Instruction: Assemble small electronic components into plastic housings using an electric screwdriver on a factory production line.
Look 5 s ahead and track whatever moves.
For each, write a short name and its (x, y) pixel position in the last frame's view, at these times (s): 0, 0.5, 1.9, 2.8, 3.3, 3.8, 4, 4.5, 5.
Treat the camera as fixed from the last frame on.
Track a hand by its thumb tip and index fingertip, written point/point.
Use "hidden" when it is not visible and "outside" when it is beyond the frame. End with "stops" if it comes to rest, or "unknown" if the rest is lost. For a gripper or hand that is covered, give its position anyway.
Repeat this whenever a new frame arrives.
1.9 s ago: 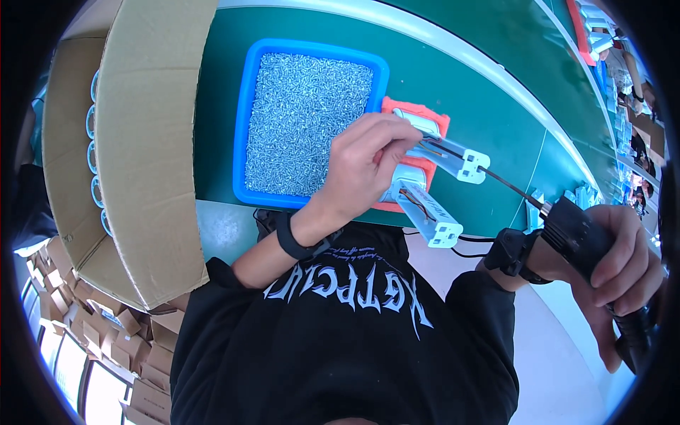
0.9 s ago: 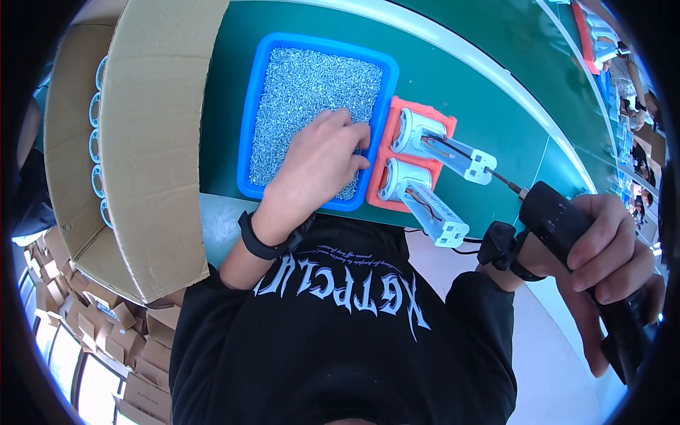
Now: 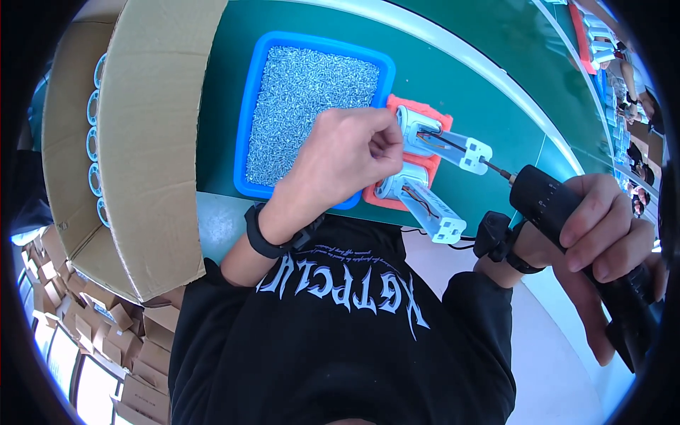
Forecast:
black electric screwdriver: (574, 228) (577, 222) (599, 235) (580, 244) (569, 243) (565, 241) (571, 229) (543, 139) (449, 122)
light blue fan body with handle: (440, 141) (440, 141) (440, 141) (440, 147) (440, 152) (437, 156) (439, 151) (443, 135) (461, 55)
light blue fan body with handle: (419, 200) (419, 200) (419, 200) (419, 200) (419, 200) (419, 200) (419, 200) (419, 200) (444, 90)
left hand: (390, 150)/(392, 138) (404, 131)/(412, 123) (419, 149)/(432, 142) (417, 153)/(432, 124) (417, 159)/(432, 129) (411, 157)/(430, 130) (415, 154)/(429, 127) (390, 175)/(423, 155) (445, 125)/(436, 71)
right hand: (574, 374)/(648, 304) (587, 353)/(651, 285) (623, 332)/(649, 276) (590, 363)/(610, 301) (586, 357)/(637, 304) (587, 339)/(632, 312) (590, 345)/(623, 300) (556, 114)/(543, 100) (435, 114)/(444, 107)

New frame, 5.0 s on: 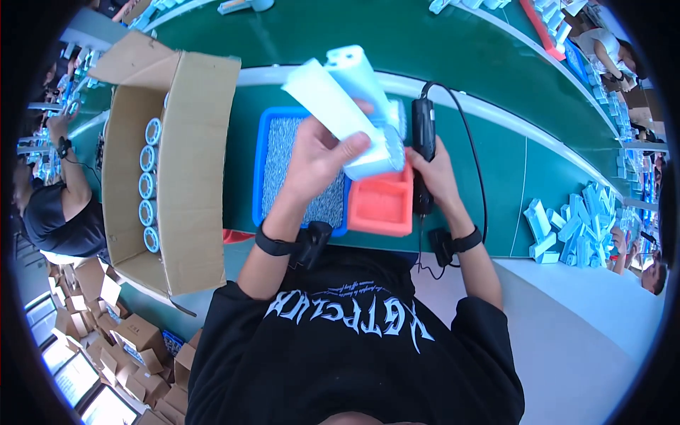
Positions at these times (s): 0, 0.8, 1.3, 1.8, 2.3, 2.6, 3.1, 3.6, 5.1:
black electric screwdriver: (423, 154) (465, 153) (484, 148) stops
light blue fan body with handle: (367, 93) outside outside hidden hidden hidden hidden hidden hidden
light blue fan body with handle: (343, 120) outside outside hidden hidden hidden hidden hidden hidden
light blue cylindrical motor housing: hidden hidden hidden (171, 106) (171, 106) (159, 104) (139, 103) (123, 375) (387, 210)
light blue cylindrical motor housing: hidden hidden hidden hidden (190, 122) (190, 122) (190, 123) (199, 112) (383, 162)
left hand: (375, 147)/(368, 112) outside (394, 47)/(383, 23) (157, 361)/(126, 331) (152, 105)/(146, 98) (199, 94)/(192, 84) (145, 86)/(134, 83) (137, 402)/(102, 359) (375, 230)/(394, 201)
right hand: (406, 150)/(416, 143) (451, 151)/(458, 143) (559, 209)/(540, 184) outside outside outside (187, 112)/(190, 90) (209, 124)/(214, 111) (393, 183)/(378, 139)

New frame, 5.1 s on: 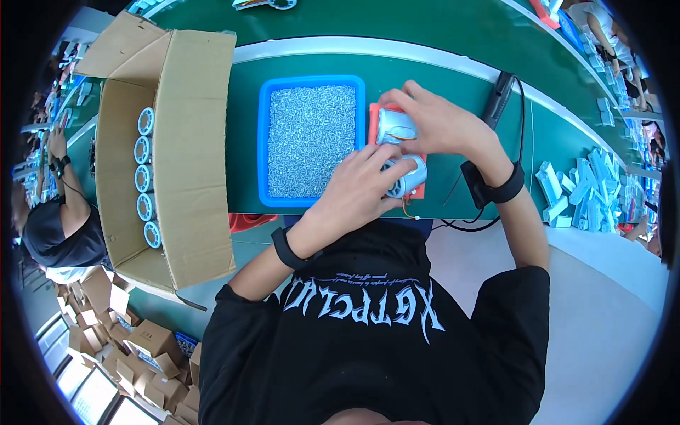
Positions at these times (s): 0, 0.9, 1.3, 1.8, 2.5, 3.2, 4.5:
light blue cylindrical motor housing: (405, 175) (396, 173) (393, 173) (395, 168) stops
light blue plastic handle shell: hidden hidden hidden hidden (521, 153) (459, 169) (474, 187)
left hand: (394, 198)/(412, 164) (380, 191)/(395, 167) (379, 199)/(395, 167) (374, 192)/(393, 181) (387, 197)/(402, 190) (398, 187)/(410, 179) (402, 189)/(406, 182)
right hand: (407, 148)/(388, 103) (403, 146)/(389, 108) (399, 148)/(386, 106) (540, 158)/(549, 147) (518, 166)/(528, 163) (493, 188)/(482, 126) (490, 223)/(502, 175)

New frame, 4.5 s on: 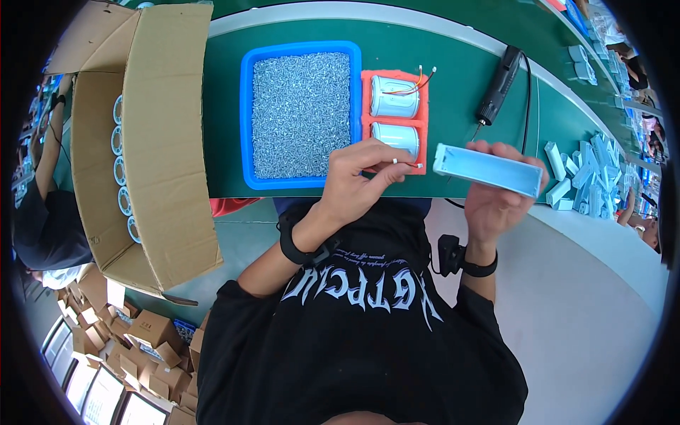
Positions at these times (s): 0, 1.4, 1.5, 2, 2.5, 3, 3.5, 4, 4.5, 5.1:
light blue plastic handle shell: (488, 171) (407, 173) (415, 178) (424, 141) (406, 139) (406, 143) (417, 153) stops
light blue plastic handle shell: hidden hidden hidden hidden hidden hidden (560, 155) (559, 160) (574, 136) (490, 78)
left hand: (404, 168)/(409, 160) (382, 164)/(392, 125) (383, 167)/(393, 127) (390, 165)/(394, 123) (399, 171)/(395, 126) (398, 166)/(394, 125) (386, 168)/(391, 129) (350, 118)/(356, 90) (409, 103)/(413, 86) (411, 104)/(418, 92)
right hand: (506, 213)/(519, 159) (394, 178)/(399, 151) (399, 178)/(403, 152) (400, 161)/(408, 131) (400, 160)/(407, 131) (402, 161)/(404, 132) (397, 160)/(402, 132) (549, 161)/(557, 156) (558, 126)/(569, 122) (480, 120)/(496, 73)

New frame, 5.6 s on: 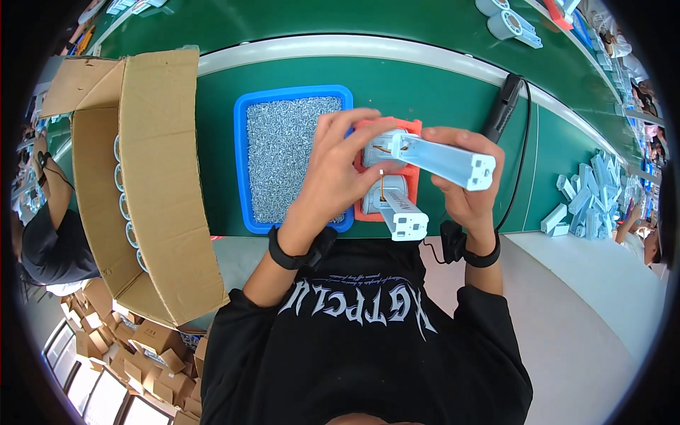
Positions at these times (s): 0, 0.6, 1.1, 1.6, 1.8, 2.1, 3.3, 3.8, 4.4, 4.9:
black electric screwdriver: (501, 109) (501, 109) (501, 109) (501, 109) (500, 118) (570, 163) (606, 281) (585, 280) (554, 298) (490, 307)
light blue plastic handle shell: (444, 159) (406, 146) (384, 153) (411, 145) stops
left hand: (387, 159)/(390, 128) (379, 166)/(380, 124) (382, 166)/(379, 128) (350, 178)/(345, 146) (332, 204)/(332, 180) (329, 196)/(326, 193) (388, 202)/(393, 198) (393, 209)/(399, 208) (352, 208)/(354, 199) (328, 198)/(328, 191)
right hand: (423, 183)/(454, 132) (397, 163)/(398, 134) (395, 164)/(395, 137) (489, 115)/(509, 102) (486, 118)/(506, 119) (579, 164)/(574, 123) unknown

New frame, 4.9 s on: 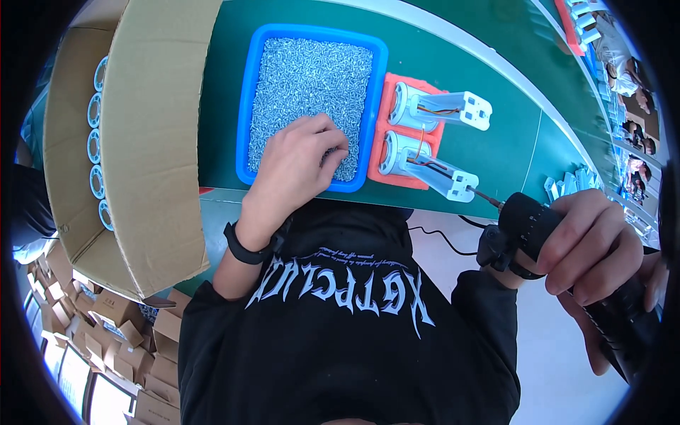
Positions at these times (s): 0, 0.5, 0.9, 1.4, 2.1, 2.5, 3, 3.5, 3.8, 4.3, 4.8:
black electric screwdriver: (563, 258) (555, 252) (559, 237) (560, 241) (562, 235) (608, 264) (595, 251) (569, 262) (553, 259) (548, 263) (548, 252)
left hand: (339, 153)/(340, 146) (381, 155)/(385, 153) (401, 163)/(408, 158) (402, 162)/(408, 156) (404, 164)/(410, 156) (402, 161)/(410, 154) (407, 171)/(414, 167) (357, 150)/(362, 139) (341, 153)/(343, 149) (345, 144)/(350, 140) (402, 159)/(404, 149)
right hand: (571, 361)/(614, 300) (573, 350)/(606, 305) (583, 334)/(643, 284) (576, 332)/(618, 298) (598, 325)/(621, 297) unknown

